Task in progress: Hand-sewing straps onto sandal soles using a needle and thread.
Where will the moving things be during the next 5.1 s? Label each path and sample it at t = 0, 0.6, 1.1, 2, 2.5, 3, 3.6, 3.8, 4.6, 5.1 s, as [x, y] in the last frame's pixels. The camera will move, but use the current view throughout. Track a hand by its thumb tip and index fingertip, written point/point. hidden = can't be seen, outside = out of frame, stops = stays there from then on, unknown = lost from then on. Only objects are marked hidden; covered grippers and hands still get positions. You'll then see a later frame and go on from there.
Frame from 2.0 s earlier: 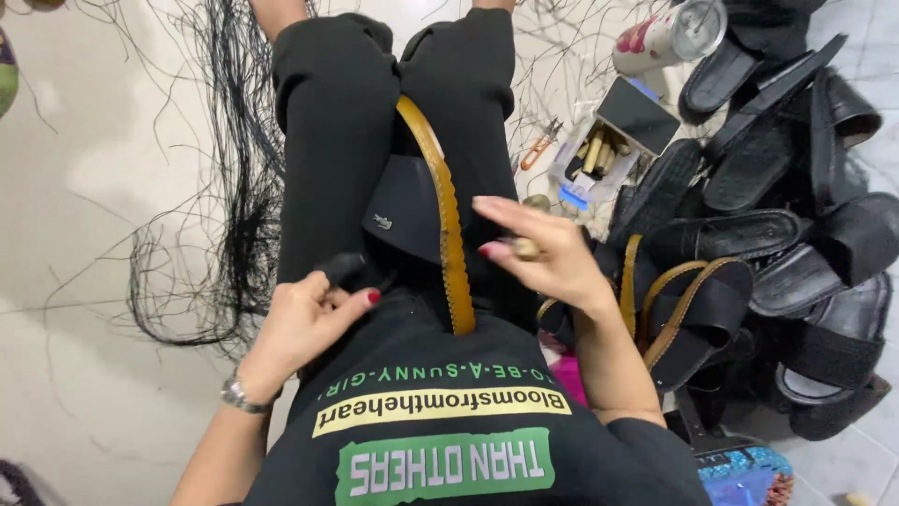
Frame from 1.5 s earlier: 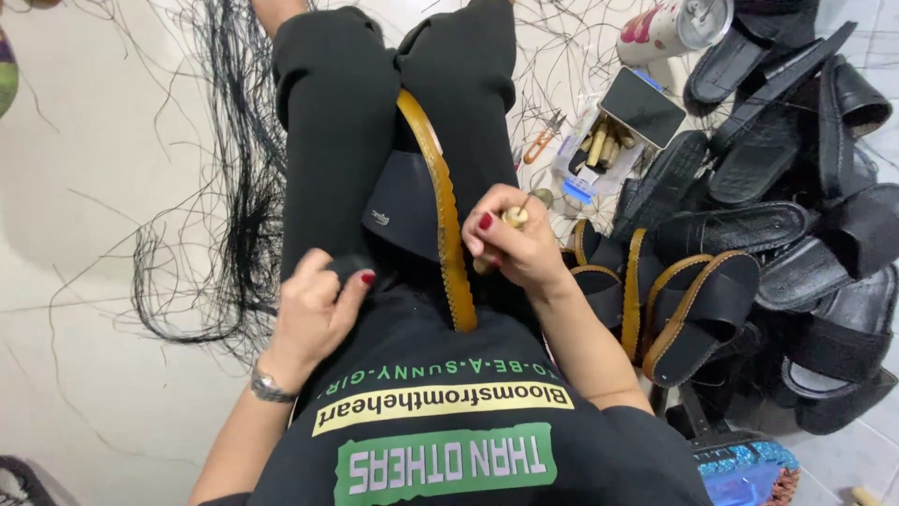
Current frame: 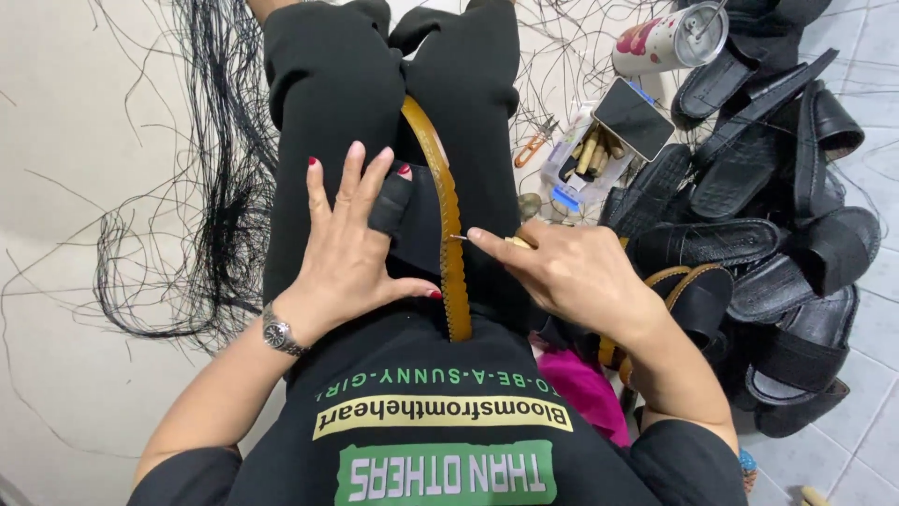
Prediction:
wooden-handled sewing awl: [514, 245] [503, 247] [494, 252] [536, 278] [514, 245] [550, 315] [508, 293] [565, 261] [531, 276] [499, 257]
black stitching thread: hidden hidden hidden [407, 302] [424, 284] [478, 291] [469, 269] [494, 258] [475, 249] [472, 241]
left hand: [433, 291]/[408, 174] [446, 284]/[416, 183] [450, 289]/[407, 216] [401, 308]/[403, 291] [424, 267]/[424, 252] [346, 306]/[344, 289] [361, 288]/[354, 267] [364, 280]/[357, 261] [362, 275]/[356, 259] [355, 276]/[339, 261]
right hand: [509, 259]/[478, 228] [507, 273]/[475, 223] [483, 262]/[449, 241] [406, 303]/[413, 295] [480, 252]/[481, 239] [529, 336]/[514, 280] [462, 299]/[467, 297] [519, 284]/[522, 273] [480, 287]/[496, 267] [502, 241]/[489, 227]

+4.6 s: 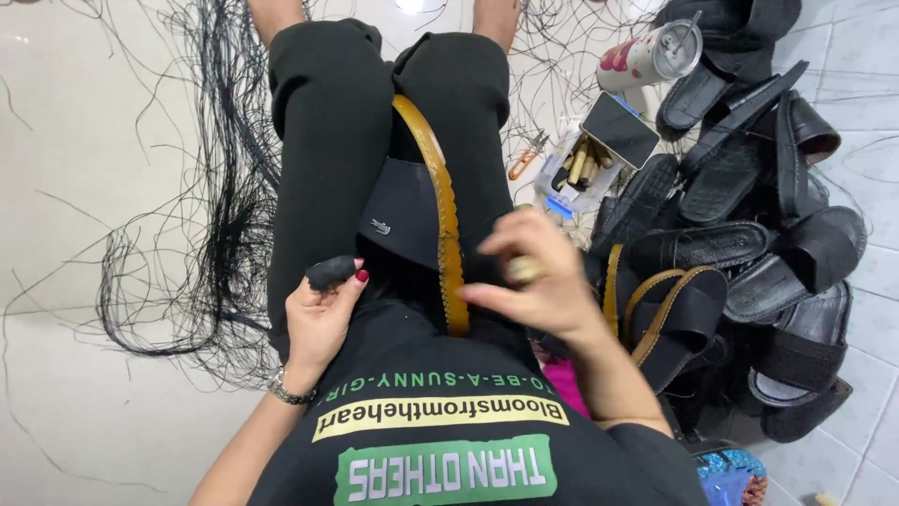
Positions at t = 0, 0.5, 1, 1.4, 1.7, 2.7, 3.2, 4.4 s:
wooden-handled sewing awl: [521, 270] [492, 256] [754, 223] [519, 245] [533, 226] [506, 235] [510, 242] [500, 235]
black stitching thread: [469, 249] [466, 243] [498, 238] [480, 238] [478, 227] hidden hidden [394, 283]
left hand: [362, 278]/[356, 262] [355, 279]/[340, 265] [311, 289]/[298, 262] [347, 279]/[331, 248] [375, 324]/[394, 319] [339, 258]/[253, 174] [450, 279]/[422, 184] [357, 340]/[362, 317]
right hand: [473, 281]/[488, 262] [494, 242]/[481, 228] [708, 200]/[707, 181] [488, 223]/[490, 233] [489, 226]/[495, 227] [499, 250]/[460, 222] [498, 250]/[471, 213] [478, 231]/[471, 231]

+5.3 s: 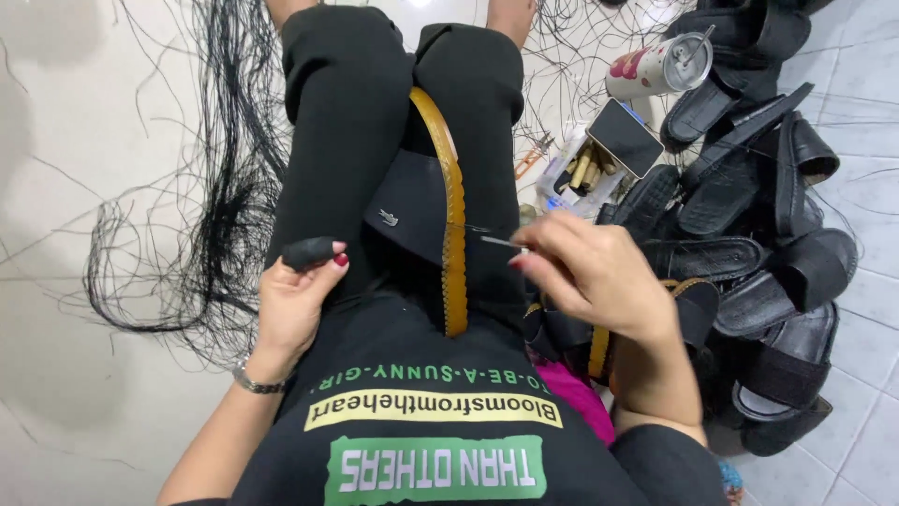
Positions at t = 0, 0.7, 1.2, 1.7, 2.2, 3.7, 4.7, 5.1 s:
wooden-handled sewing awl: [541, 253] [604, 238] [601, 227] [527, 216] [553, 219] [519, 223] [530, 228] [542, 265]
black stitching thread: [479, 229] [511, 211] [506, 230] [480, 223] [506, 186] hidden hidden [402, 294]
left hand: [343, 262]/[335, 243] [340, 263]/[331, 247] [392, 286]/[383, 283] [394, 286]/[358, 316] [224, 242]/[181, 242] [449, 271]/[419, 172] [377, 274]/[369, 249] [395, 300]/[403, 292]
right hand: [527, 257]/[517, 243] [577, 195]/[575, 196] [553, 207]/[556, 191] [489, 215]/[491, 223] [549, 226]/[526, 189] [523, 248]/[492, 202] [503, 239]/[479, 214] [412, 309]/[404, 291]

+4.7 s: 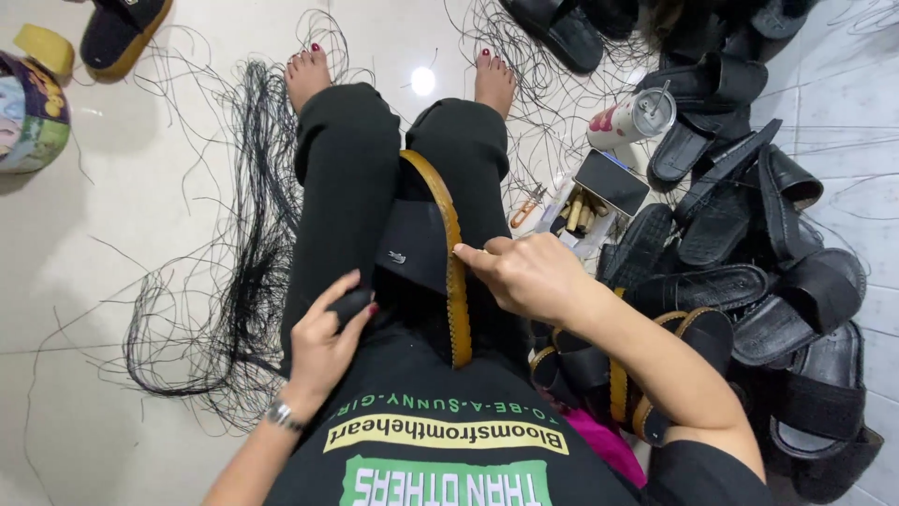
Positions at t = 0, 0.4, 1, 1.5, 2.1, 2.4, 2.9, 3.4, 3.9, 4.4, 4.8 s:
wooden-handled sewing awl: [506, 256] [510, 282] [501, 261] [561, 292] [524, 277] [512, 263] [542, 255] [521, 275] [518, 285] [790, 230] [510, 263]
black stitching thread: hidden [395, 322] [419, 302] [494, 278] [479, 281] [467, 276] [477, 268] [479, 265] [475, 257] [492, 253] [473, 250]
left hand: [376, 309]/[368, 287] [393, 331]/[400, 323] [419, 291]/[416, 282] [378, 322]/[380, 306] [382, 323]/[380, 307] [373, 325]/[369, 310] [367, 314]/[364, 292] [361, 308]/[350, 286] [366, 306]/[357, 287] [275, 311]/[258, 335] [407, 359]/[398, 367]
right hand: [483, 267]/[460, 247] [400, 329]/[392, 314] [476, 265]/[471, 261] [556, 312]/[547, 274] [492, 297]/[494, 295] [480, 281]/[481, 277] [506, 274]/[506, 273] [478, 284]/[485, 242] [510, 273]/[494, 251] [778, 207]/[803, 188] [480, 247]/[481, 255]

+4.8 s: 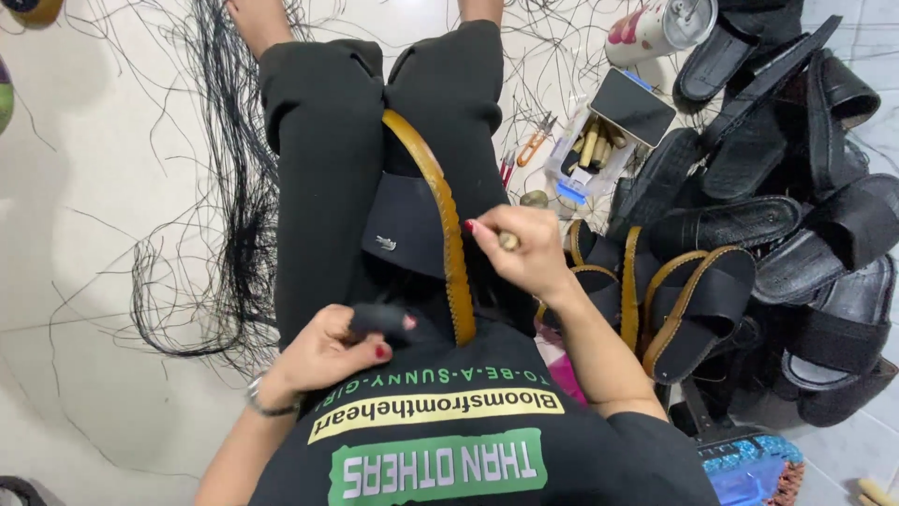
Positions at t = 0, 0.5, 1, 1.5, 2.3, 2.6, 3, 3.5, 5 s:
black slide sandal with tan sole: [424, 228] [424, 228] [424, 228] [419, 226] [420, 247] [422, 262] [404, 262] stops
wooden-handled sewing awl: [507, 240] [501, 230] [493, 235] [489, 227] [500, 224] [501, 235] [492, 231] [542, 250] [494, 265]
black stitching thread: [465, 229] [337, 314] hidden hidden hidden hidden hidden [372, 272] [461, 233]
left hand: [396, 353]/[388, 360] [403, 327]/[362, 357] [296, 254]/[234, 194] [434, 285]/[391, 235] [450, 275]/[402, 216] [447, 286]/[410, 200] [351, 318]/[350, 307] [335, 313]/[355, 283] [329, 286]/[319, 265]
right hand: [474, 223]/[474, 231] [457, 237]/[461, 239] [486, 245]/[444, 221] [492, 245]/[449, 216] [482, 246]/[468, 241] [475, 234]/[460, 223] [469, 249]/[460, 229] [432, 283]/[412, 254] [465, 272]/[458, 230]

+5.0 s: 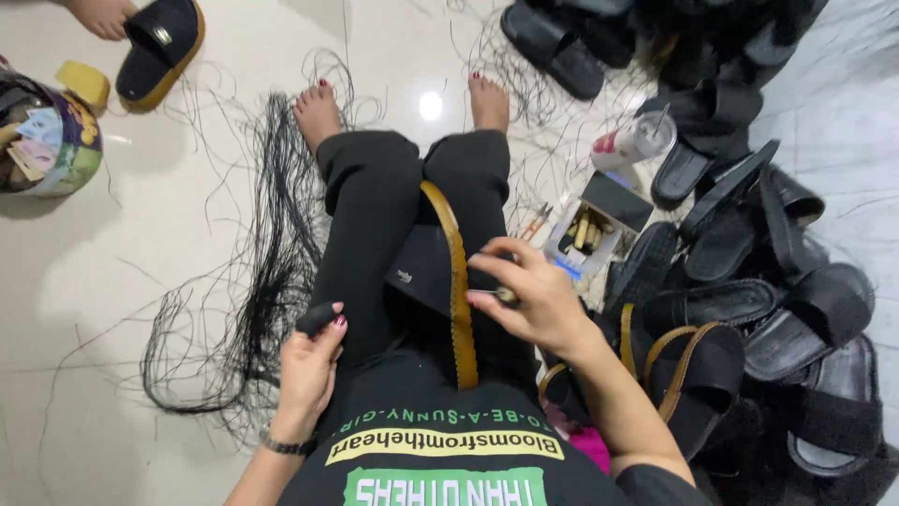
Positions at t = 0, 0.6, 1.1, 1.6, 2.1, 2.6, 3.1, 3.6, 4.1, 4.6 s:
black slide sandal with tan sole: [437, 278] [437, 278] [437, 278] [437, 278] [437, 278] [437, 278] [417, 263] [425, 267] [421, 273] [432, 263]
wooden-handled sewing awl: [501, 294] [491, 312] [495, 293] [736, 259] [510, 272] [519, 259] [494, 281] [488, 280] [479, 279] [502, 266]
left hand: [346, 325]/[338, 306] [341, 329]/[336, 312] [349, 326]/[342, 310] [323, 333]/[312, 319] [387, 320]/[353, 342] [326, 381]/[348, 347] [418, 340]/[401, 247] [444, 334]/[418, 235] [448, 333]/[415, 263] [441, 325]/[401, 262]
right hand: [476, 300]/[471, 263] [469, 302]/[465, 288] [484, 282]/[476, 271] [721, 235]/[722, 201] [481, 276]/[482, 288] [486, 266]/[484, 263] [494, 294]/[463, 270] [489, 293]/[467, 256] [480, 292]/[452, 273] [487, 270]/[476, 254]

